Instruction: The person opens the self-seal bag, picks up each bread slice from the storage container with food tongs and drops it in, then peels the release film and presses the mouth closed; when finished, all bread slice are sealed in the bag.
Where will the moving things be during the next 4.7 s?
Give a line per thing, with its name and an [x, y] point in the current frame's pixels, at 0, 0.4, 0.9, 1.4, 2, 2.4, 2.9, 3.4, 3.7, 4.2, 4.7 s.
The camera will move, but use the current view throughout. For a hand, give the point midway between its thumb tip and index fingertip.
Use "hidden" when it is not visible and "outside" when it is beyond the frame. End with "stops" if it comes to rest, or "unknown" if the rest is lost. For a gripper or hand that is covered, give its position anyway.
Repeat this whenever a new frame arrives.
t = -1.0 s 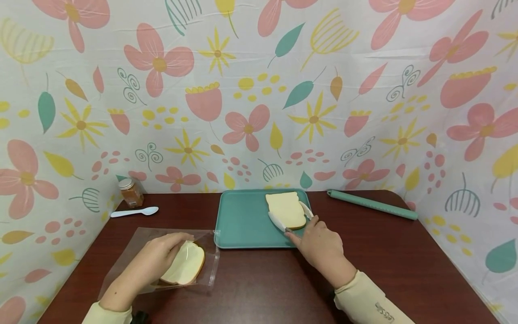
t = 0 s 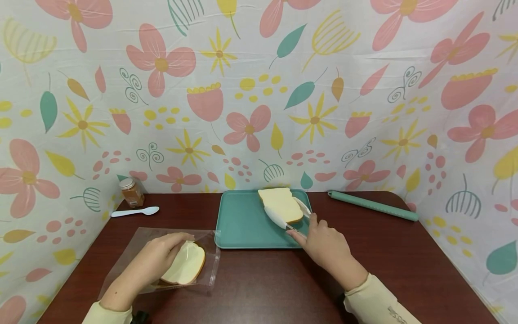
white-tipped metal food tongs: [300, 227] [295, 227] [285, 233] [276, 246] [268, 264] [259, 267] [249, 263] [247, 262] [246, 256] [239, 254] [235, 252]
white bread slice: [281, 206] [269, 204] [253, 213] [240, 232] [231, 258] [223, 263] [210, 262] [207, 264] [209, 258] [203, 260] [199, 258]
right hand: [310, 225] [304, 224] [295, 231] [286, 245] [277, 262] [269, 264] [256, 259] [254, 257] [255, 254] [248, 252] [244, 250]

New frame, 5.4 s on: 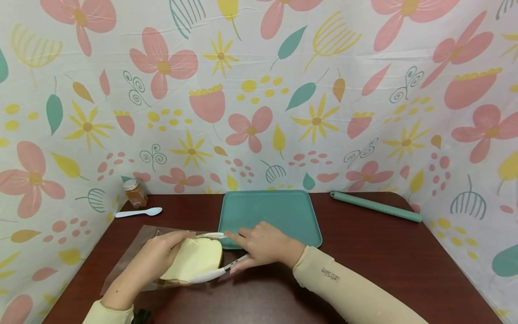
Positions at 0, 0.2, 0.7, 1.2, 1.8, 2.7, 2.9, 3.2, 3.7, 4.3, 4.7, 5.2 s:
white-tipped metal food tongs: [227, 255] [226, 254] [220, 254] [215, 253] [208, 255] [210, 257] [210, 256] [210, 255] [215, 251] [228, 251] [245, 251] [301, 223]
white bread slice: [193, 259] [192, 259] [188, 260] [185, 260] [182, 259] [183, 260] stops
right hand: [237, 252] [235, 252] [229, 253] [224, 253] [221, 253] [222, 254] [223, 252] [222, 253] [224, 251] [235, 252] [254, 251] [309, 225]

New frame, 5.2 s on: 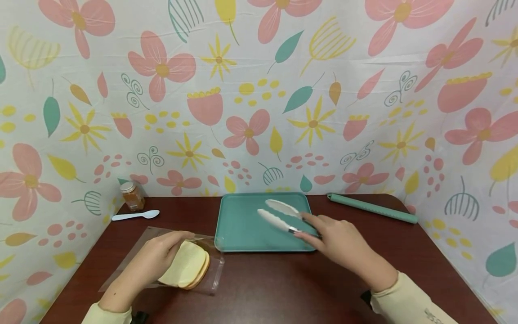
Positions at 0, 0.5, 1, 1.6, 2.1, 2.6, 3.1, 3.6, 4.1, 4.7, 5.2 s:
white-tipped metal food tongs: [298, 224] [342, 214] [354, 218] [353, 229] [356, 231] [361, 238] [360, 240] stops
left hand: [198, 239] [197, 239] [197, 239] [197, 239] [196, 240] [195, 239] [196, 239] [199, 242] [203, 242] [204, 221] [218, 223]
right hand: [307, 226] [346, 214] [360, 218] [359, 228] [365, 233] [368, 241] [365, 246] [352, 240] [302, 255] [227, 295] outside

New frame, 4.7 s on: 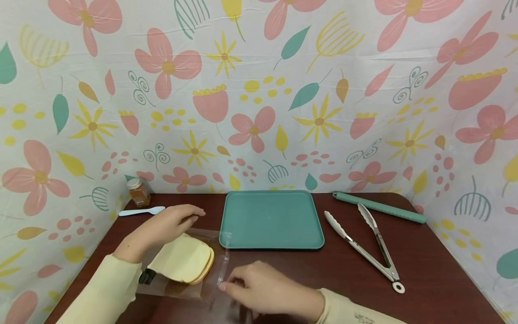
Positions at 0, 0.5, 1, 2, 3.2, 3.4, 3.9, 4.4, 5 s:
left hand: [209, 218] [223, 221] [230, 230] [234, 234] stops
right hand: [231, 292] outside outside [244, 238] [237, 234] stops

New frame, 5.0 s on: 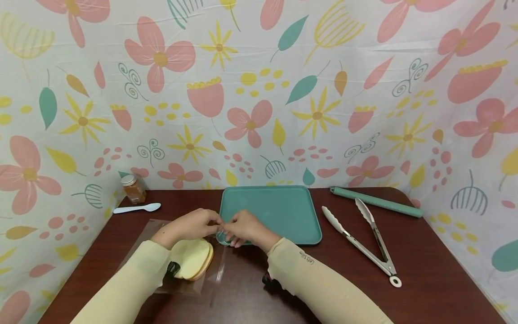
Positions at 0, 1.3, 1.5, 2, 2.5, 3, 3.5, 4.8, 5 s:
right hand: [231, 231] [237, 230] [236, 231] [234, 232] [232, 230] [236, 230] [241, 232] [246, 245] [246, 250]

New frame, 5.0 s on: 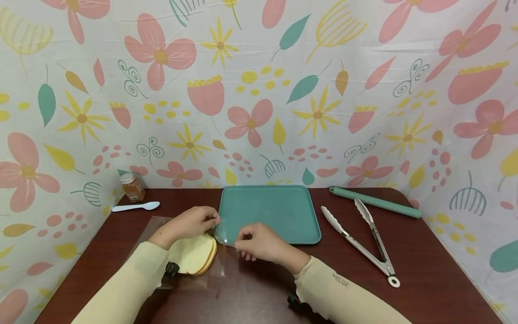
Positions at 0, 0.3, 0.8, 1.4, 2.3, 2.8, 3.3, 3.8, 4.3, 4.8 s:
thin clear release film strip: [225, 254] [224, 254] [226, 257] [225, 261] [228, 271] [240, 273] [248, 266] [239, 266] [237, 269] [241, 277]
right hand: [245, 249] [247, 254] [249, 261] [251, 260] [263, 272] [277, 272] [292, 268] [276, 251] [258, 252] [268, 259]

